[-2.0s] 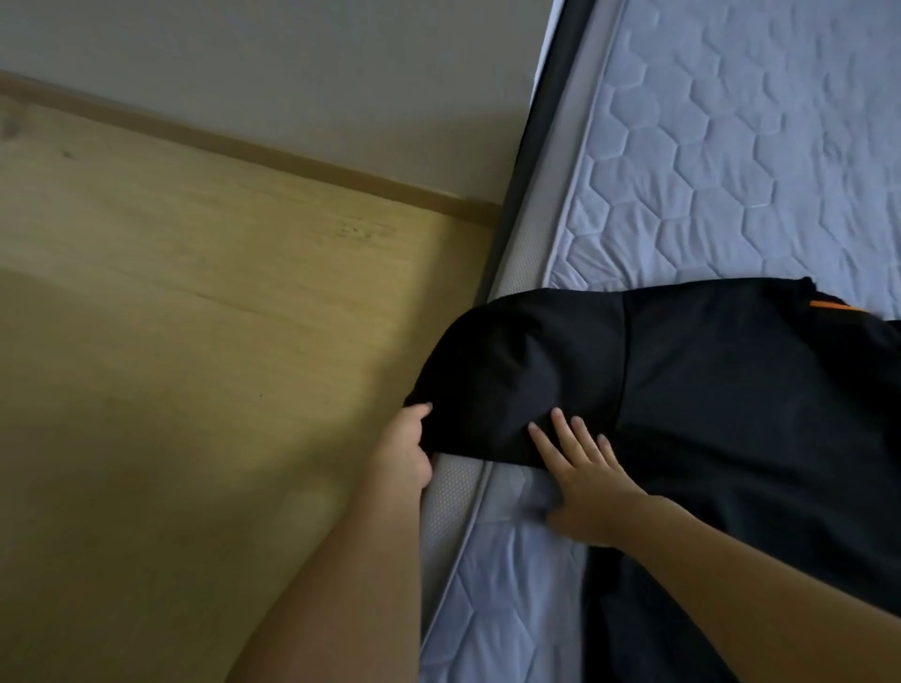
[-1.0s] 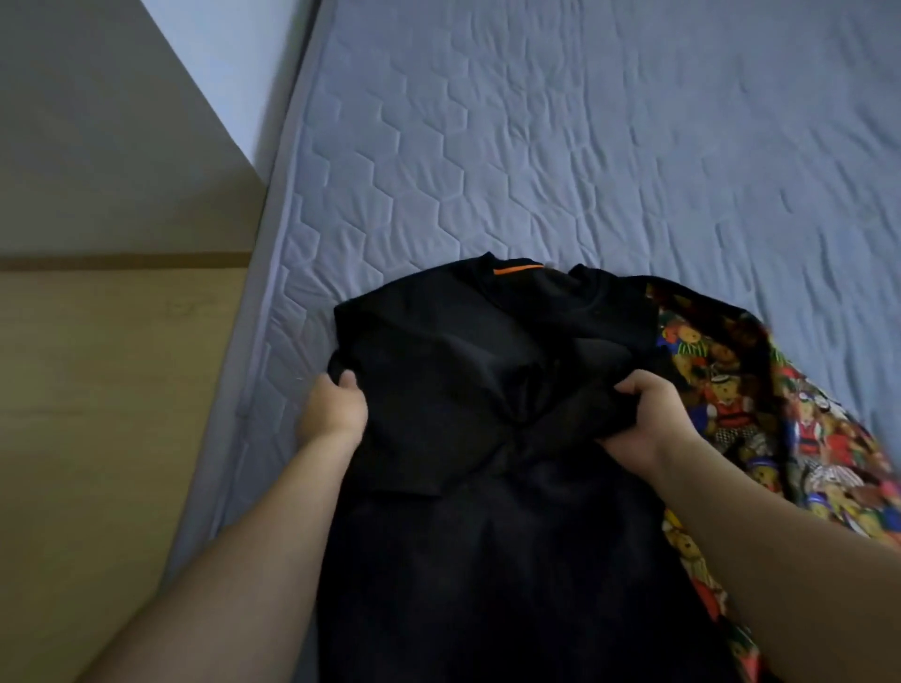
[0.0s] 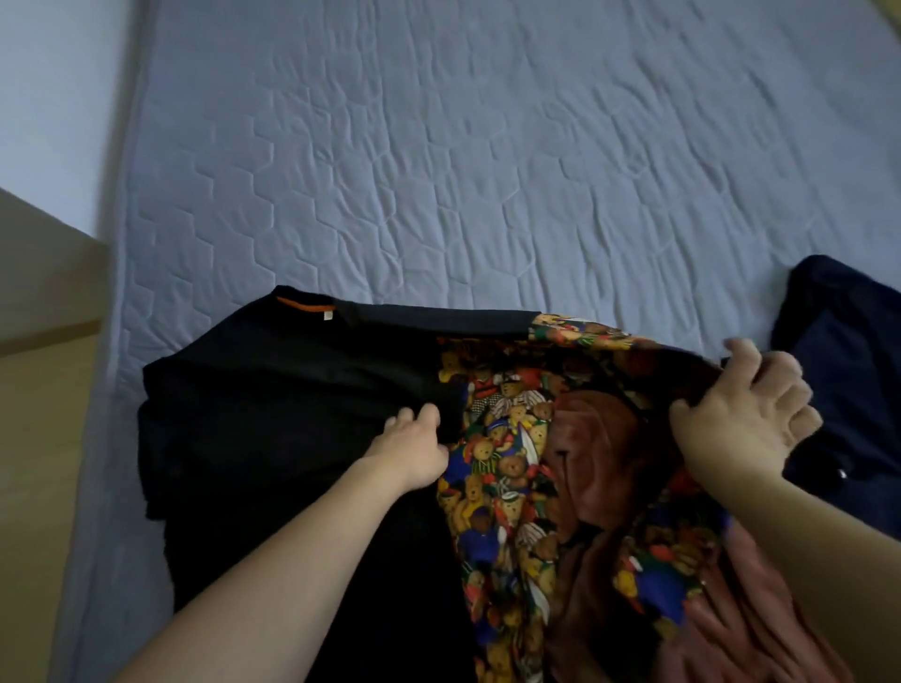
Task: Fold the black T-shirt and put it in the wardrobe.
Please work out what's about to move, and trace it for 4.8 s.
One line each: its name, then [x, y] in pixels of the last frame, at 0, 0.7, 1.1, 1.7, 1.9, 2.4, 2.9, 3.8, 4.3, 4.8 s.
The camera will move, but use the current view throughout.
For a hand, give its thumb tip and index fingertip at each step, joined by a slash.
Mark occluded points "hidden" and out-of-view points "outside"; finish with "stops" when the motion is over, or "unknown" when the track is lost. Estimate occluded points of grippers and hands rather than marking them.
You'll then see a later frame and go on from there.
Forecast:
black shirt with teddy bear print: [401, 507] [434, 524] [348, 485] [342, 490] [357, 486] [350, 521] [364, 541] [390, 534] [362, 498] [363, 459]
left hand: [440, 445]/[434, 421] [554, 467]/[562, 474] [175, 383]/[164, 396] [265, 467]/[256, 417] [280, 454]/[284, 434] [416, 532]/[417, 488] [526, 451]/[507, 405] [539, 531]/[543, 455] [312, 383]/[296, 354] [300, 326]/[277, 292]
right hand: [686, 410]/[724, 361] [663, 315]/[668, 337] [462, 314]/[479, 290] [469, 396]/[471, 373] [541, 363]/[540, 336] [503, 474]/[504, 408] [601, 605]/[581, 603] [673, 643]/[681, 613] [376, 367]/[388, 332] [389, 307]/[397, 300]

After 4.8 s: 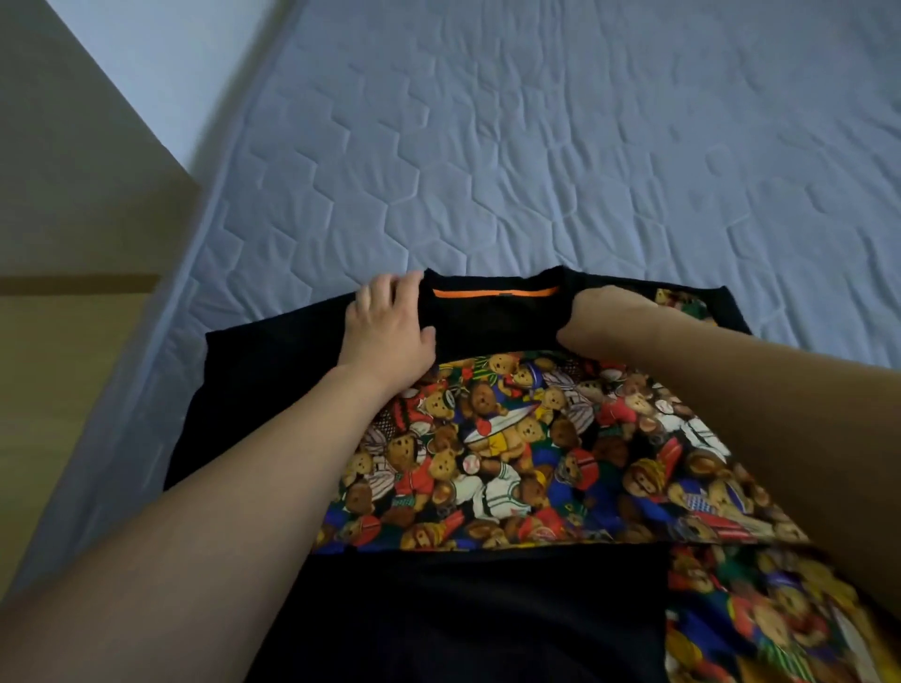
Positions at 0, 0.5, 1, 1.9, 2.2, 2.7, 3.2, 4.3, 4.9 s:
black shirt with teddy bear print: [486, 542] [486, 539] [490, 551] [517, 540] [522, 535] [520, 528] [522, 518] outside outside
left hand: [432, 325]/[413, 273] [410, 374]/[426, 360] [447, 421]/[411, 402] [456, 346]/[451, 354] [461, 354]/[466, 348] [462, 347]/[459, 341] [413, 344]/[376, 344] outside outside
right hand: [563, 325]/[571, 319] [575, 363]/[585, 334] [564, 369]/[595, 304] [566, 331]/[577, 302] [560, 387]/[563, 359] [570, 380]/[587, 361] [621, 345]/[672, 349] outside outside

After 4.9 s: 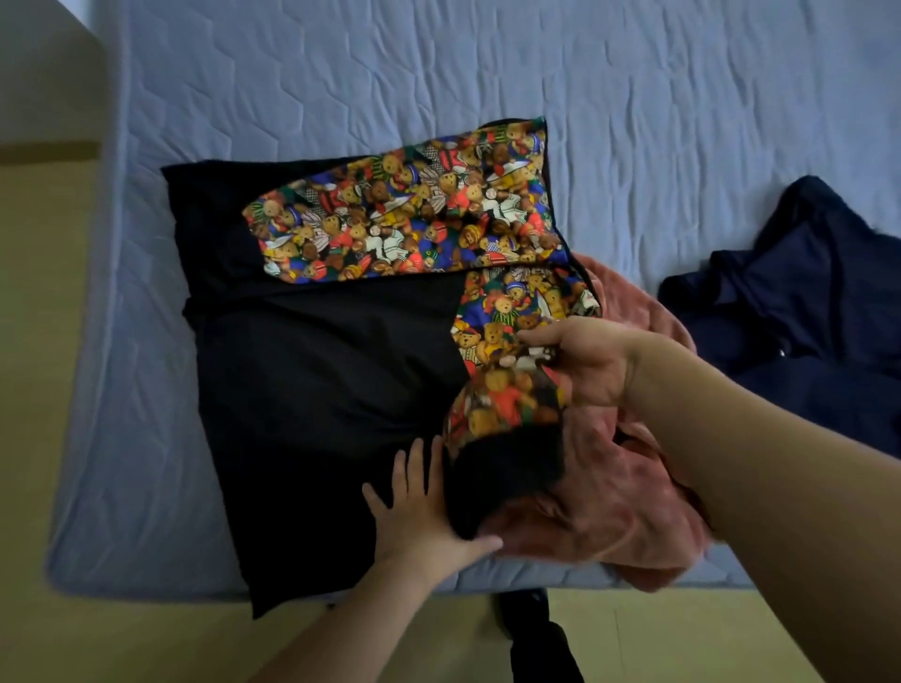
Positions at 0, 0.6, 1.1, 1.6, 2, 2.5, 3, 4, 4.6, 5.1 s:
black shirt with teddy bear print: [380, 352] [368, 247] [379, 258] [383, 253] [370, 252] [203, 321] [245, 313] [227, 257] [282, 247] [299, 240]
left hand: [499, 537]/[434, 442] [285, 177]/[254, 135] [222, 220]/[176, 247] [187, 161]/[162, 184] [184, 205]/[188, 243] [13, 447]/[65, 486] [52, 407]/[47, 409] [23, 267]/[29, 262] [231, 121]/[232, 130] [225, 99]/[233, 121]
right hand: [512, 341]/[494, 359] [545, 184]/[521, 185] [491, 183]/[565, 185] [536, 143]/[557, 158] [498, 162]/[527, 191] [228, 137]/[272, 100] [195, 564]/[205, 472] [255, 332]/[240, 333] [336, 234]/[356, 215] [352, 225]/[371, 236]

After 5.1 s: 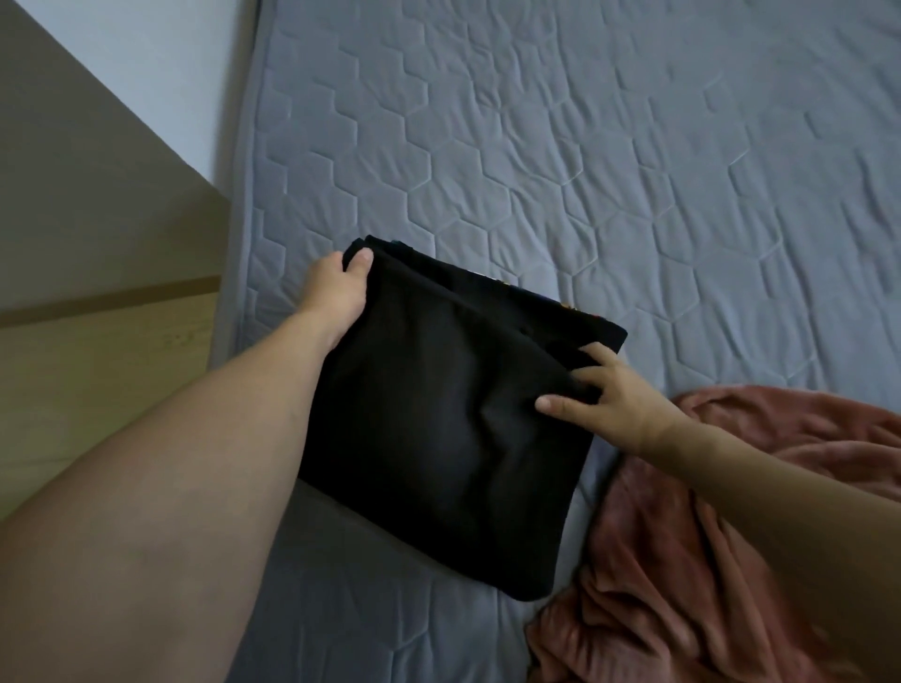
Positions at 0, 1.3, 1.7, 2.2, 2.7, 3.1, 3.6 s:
black shirt with teddy bear print: [450, 408] [450, 363] [454, 377] [459, 374] [461, 372] [461, 370] [422, 405]
left hand: [359, 245]/[362, 264] [395, 199]/[388, 216] [424, 232]/[394, 203] [488, 358]/[464, 307] [486, 353]/[461, 301] [428, 303]/[375, 267] [321, 341]/[310, 360]
right hand: [538, 399]/[551, 402] [607, 311]/[607, 343] [606, 311]/[604, 340] [606, 295]/[617, 320] [533, 383]/[587, 387] [596, 414]/[607, 417] [527, 324]/[541, 333]

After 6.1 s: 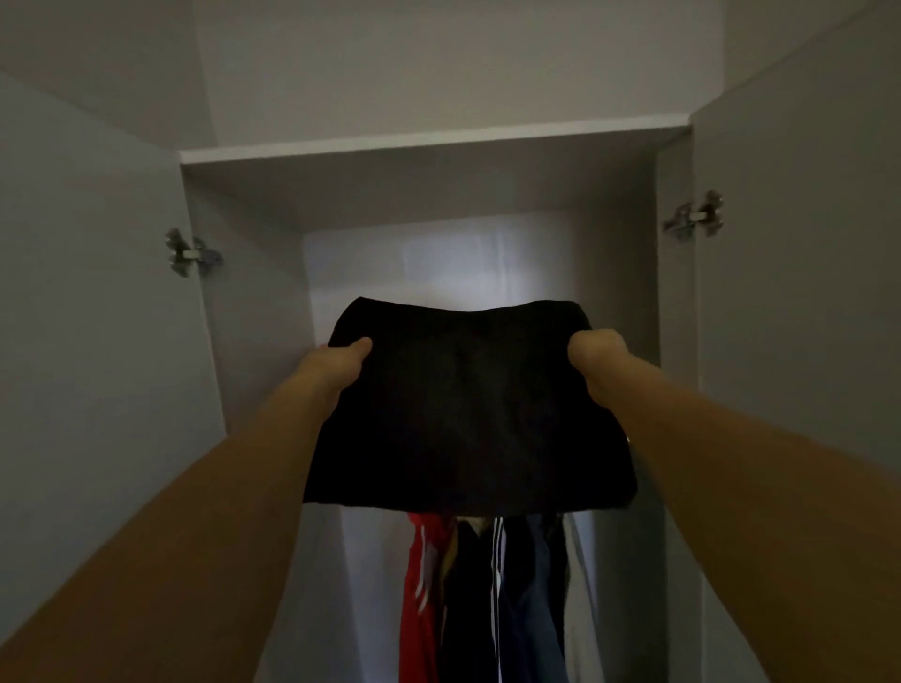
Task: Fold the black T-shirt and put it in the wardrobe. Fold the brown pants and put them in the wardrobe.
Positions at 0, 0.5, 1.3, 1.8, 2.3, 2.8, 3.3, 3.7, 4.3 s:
black shirt with teddy bear print: [472, 408] [412, 399] [370, 393] [366, 400] [370, 390] stops

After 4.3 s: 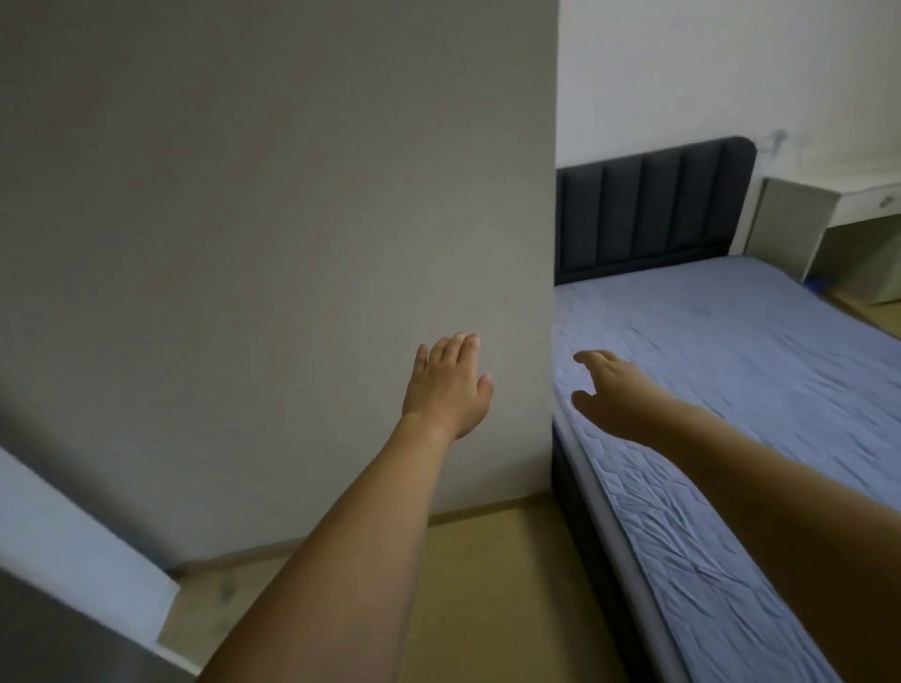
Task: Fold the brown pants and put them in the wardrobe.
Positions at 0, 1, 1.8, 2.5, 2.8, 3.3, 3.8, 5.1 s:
left hand: [487, 369]/[471, 331] [891, 454]/[851, 431] [898, 643]/outside outside outside/[889, 407] outside outside outside
right hand: [571, 391]/[575, 349] outside outside outside outside/[878, 247] [882, 89]/[851, 173] outside/[797, 163] outside

